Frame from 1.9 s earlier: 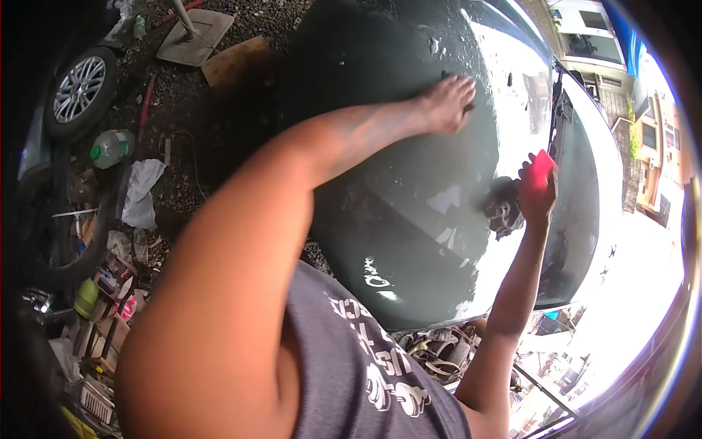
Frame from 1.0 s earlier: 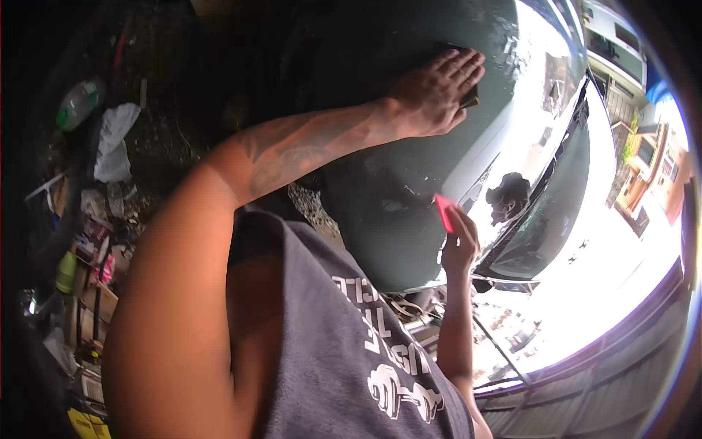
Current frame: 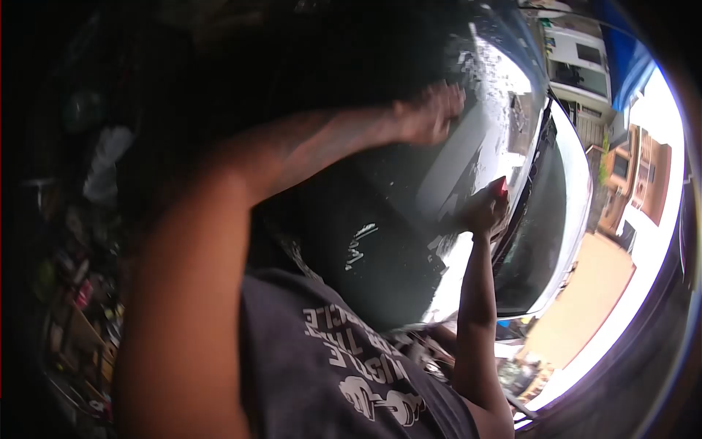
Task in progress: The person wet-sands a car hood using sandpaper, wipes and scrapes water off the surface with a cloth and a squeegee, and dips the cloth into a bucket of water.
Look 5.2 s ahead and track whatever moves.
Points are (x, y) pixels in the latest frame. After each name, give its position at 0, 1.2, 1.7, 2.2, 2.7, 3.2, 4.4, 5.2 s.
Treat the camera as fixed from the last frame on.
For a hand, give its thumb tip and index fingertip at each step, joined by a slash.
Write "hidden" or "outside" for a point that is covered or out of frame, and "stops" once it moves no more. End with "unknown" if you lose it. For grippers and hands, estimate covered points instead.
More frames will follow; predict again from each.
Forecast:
dark sandpaper sheet: (450, 104) (438, 42) (458, 59) (465, 66) (470, 70) (472, 68) (471, 74) (406, 273)
red squeegee: (503, 188) (464, 78) (455, 202) (488, 208) (488, 198) (489, 201) (418, 302) (429, 280)
left hand: (440, 124)/(451, 99) (451, 51)/(451, 33) (465, 74)/(455, 41) (463, 72)/(458, 46) (471, 81)/(465, 54) (471, 76)/(466, 49) (464, 75)/(457, 48) (402, 281)/(416, 274)
right hand: (494, 189)/(500, 184) (480, 94)/(469, 76) (460, 216)/(458, 197) (479, 211)/(495, 205) (477, 201)/(494, 198) (493, 205)/(500, 200) (422, 310)/(426, 301) (404, 286)/(425, 252)

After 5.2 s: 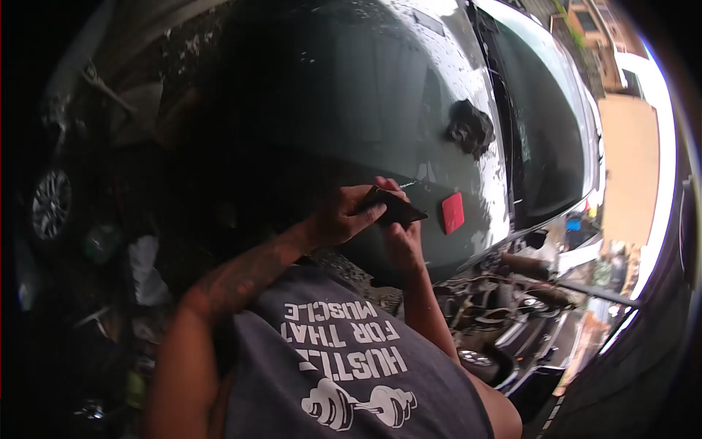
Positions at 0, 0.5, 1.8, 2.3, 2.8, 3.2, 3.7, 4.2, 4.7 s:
dark sandpaper sheet: (389, 206) (403, 167) (394, 159) (391, 130) (318, 121) (332, 126) (336, 68) (313, 59) (313, 104)
dark grey cloth: (469, 128) (469, 128) (469, 128) (469, 128) (436, 124) (445, 120) (453, 107) (414, 79) (457, 90)
left hand: (385, 213)/(398, 202) (294, 50)/(280, 24) (292, 54)/(284, 30) (389, 143)/(382, 126) (317, 144)/(318, 113) (347, 157)/(356, 122) (348, 91)/(350, 63) (327, 75)/(327, 47) (324, 123)/(332, 93)
right hand: (394, 218)/(400, 180) (397, 180)/(400, 148) (384, 175)/(388, 140) (424, 139)/(400, 132) (414, 117)/(431, 110) (426, 112)/(445, 105) (441, 93)/(459, 93) (376, 77)/(388, 67) (440, 75)/(455, 77)

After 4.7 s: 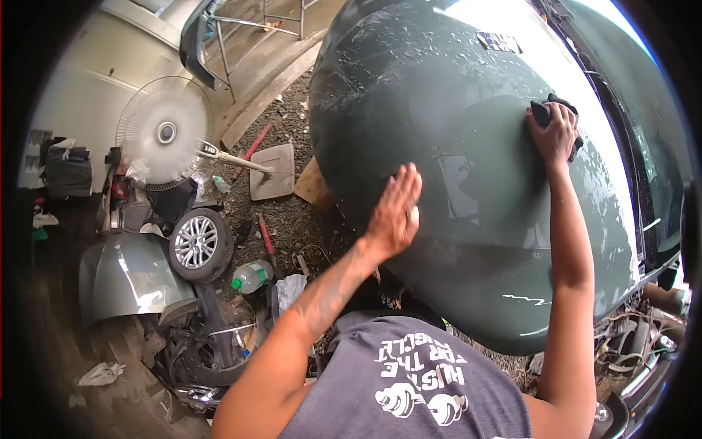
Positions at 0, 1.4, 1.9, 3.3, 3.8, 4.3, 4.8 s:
dark sandpaper sheet: (401, 191) (413, 185) (386, 117) (356, 121) (387, 187) (368, 133) (372, 124)
left hand: (415, 208)/(418, 175) (422, 211)/(430, 179) (399, 130)/(393, 102) (370, 129)/(368, 104) (395, 200)/(396, 167) (387, 144)/(374, 113) (390, 131)/(375, 103)

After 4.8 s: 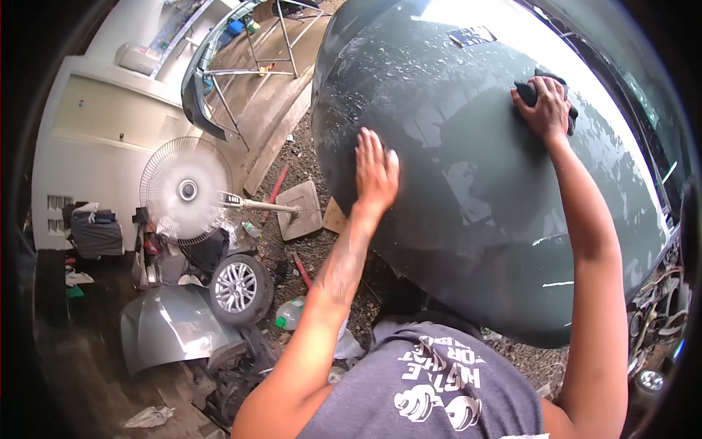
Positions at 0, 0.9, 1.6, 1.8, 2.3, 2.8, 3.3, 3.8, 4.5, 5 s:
dark sandpaper sheet: (373, 151) (422, 184) (437, 209) (438, 234) (461, 198) (462, 226) (467, 183) (480, 196) (485, 184) (512, 217)
dark grey cloth: (546, 99) (538, 93) (536, 106) (534, 101) (537, 103) (541, 104) (562, 156) (620, 147) (623, 142) (623, 140)
left hand: (392, 154)/(371, 131) (433, 197)/(432, 164) (450, 225)/(447, 189) (454, 255)/(458, 219) (466, 227)/(484, 194) (466, 252)/(480, 217) (480, 208)/(481, 172) (486, 216)/(494, 182) (495, 200)/(496, 168) (512, 236)/(523, 204)
right hand: (516, 94)/(532, 83) (518, 94)/(534, 84) (519, 94)/(535, 84) (520, 94)/(536, 84) (519, 99)/(536, 88) (518, 101)/(531, 86) (532, 169)/(544, 151) (604, 138)/(617, 134) (607, 135)/(617, 127) (606, 135)/(618, 127)

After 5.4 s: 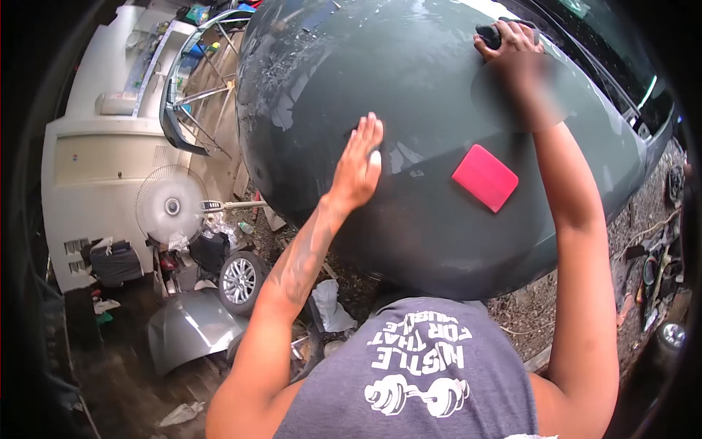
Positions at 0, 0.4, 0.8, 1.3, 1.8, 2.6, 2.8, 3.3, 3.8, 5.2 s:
dark sandpaper sheet: (365, 138) (391, 155) (379, 168) (407, 154) (391, 160) (393, 163) (394, 164) (430, 144) (405, 106) (281, 270)
dark grey cloth: (507, 35) (508, 37) (507, 44) (506, 48) (502, 48) (432, 116) (535, 91) (578, 88) (573, 83) (340, 148)
left hand: (377, 154)/(379, 121) (388, 191)/(415, 158) (368, 202)/(400, 175) (389, 191)/(425, 166) (379, 193)/(412, 170) unknown
right hand: (477, 37)/(498, 24) (483, 43)/(499, 32) (482, 42)/(498, 28) (482, 42)/(499, 30) (481, 41)/(499, 29) (426, 148)/(428, 131) (504, 98)/(510, 82) (547, 77)/(558, 67) (546, 77)/(558, 71) (324, 182)/(318, 165)

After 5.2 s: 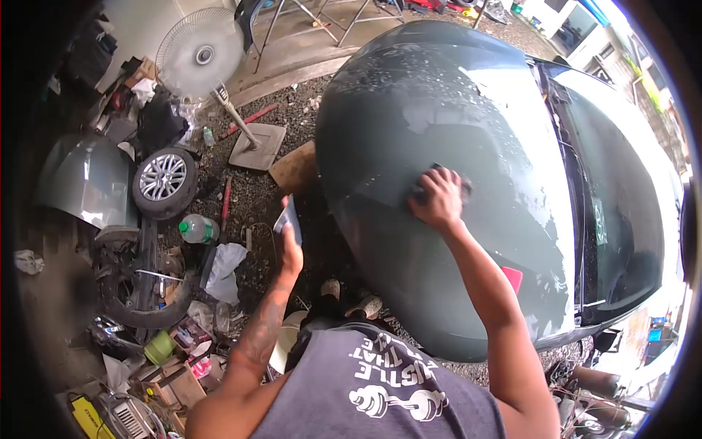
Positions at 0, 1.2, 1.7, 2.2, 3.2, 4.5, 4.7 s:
dark sandpaper sheet: (287, 222) (247, 235) (215, 217) hidden hidden hidden hidden
red squeegee: (510, 281) (511, 288) (433, 132) (448, 117) (324, 164) (278, 174) (321, 91)
dark grey cloth: (442, 189) (553, 251) stops
left hand: (290, 220)/(287, 198) (254, 236)/(252, 241) (217, 204)/(221, 208) (212, 249)/(218, 255) (228, 264)/(233, 268) (230, 270)/(230, 270) (234, 266)/(229, 259)
right hand: (411, 197)/(421, 183) (508, 286)/(523, 285) (440, 150)/(440, 152) (461, 129)/(460, 124) (348, 191)/(349, 175) (304, 170)/(311, 164) (335, 95)/(333, 90)

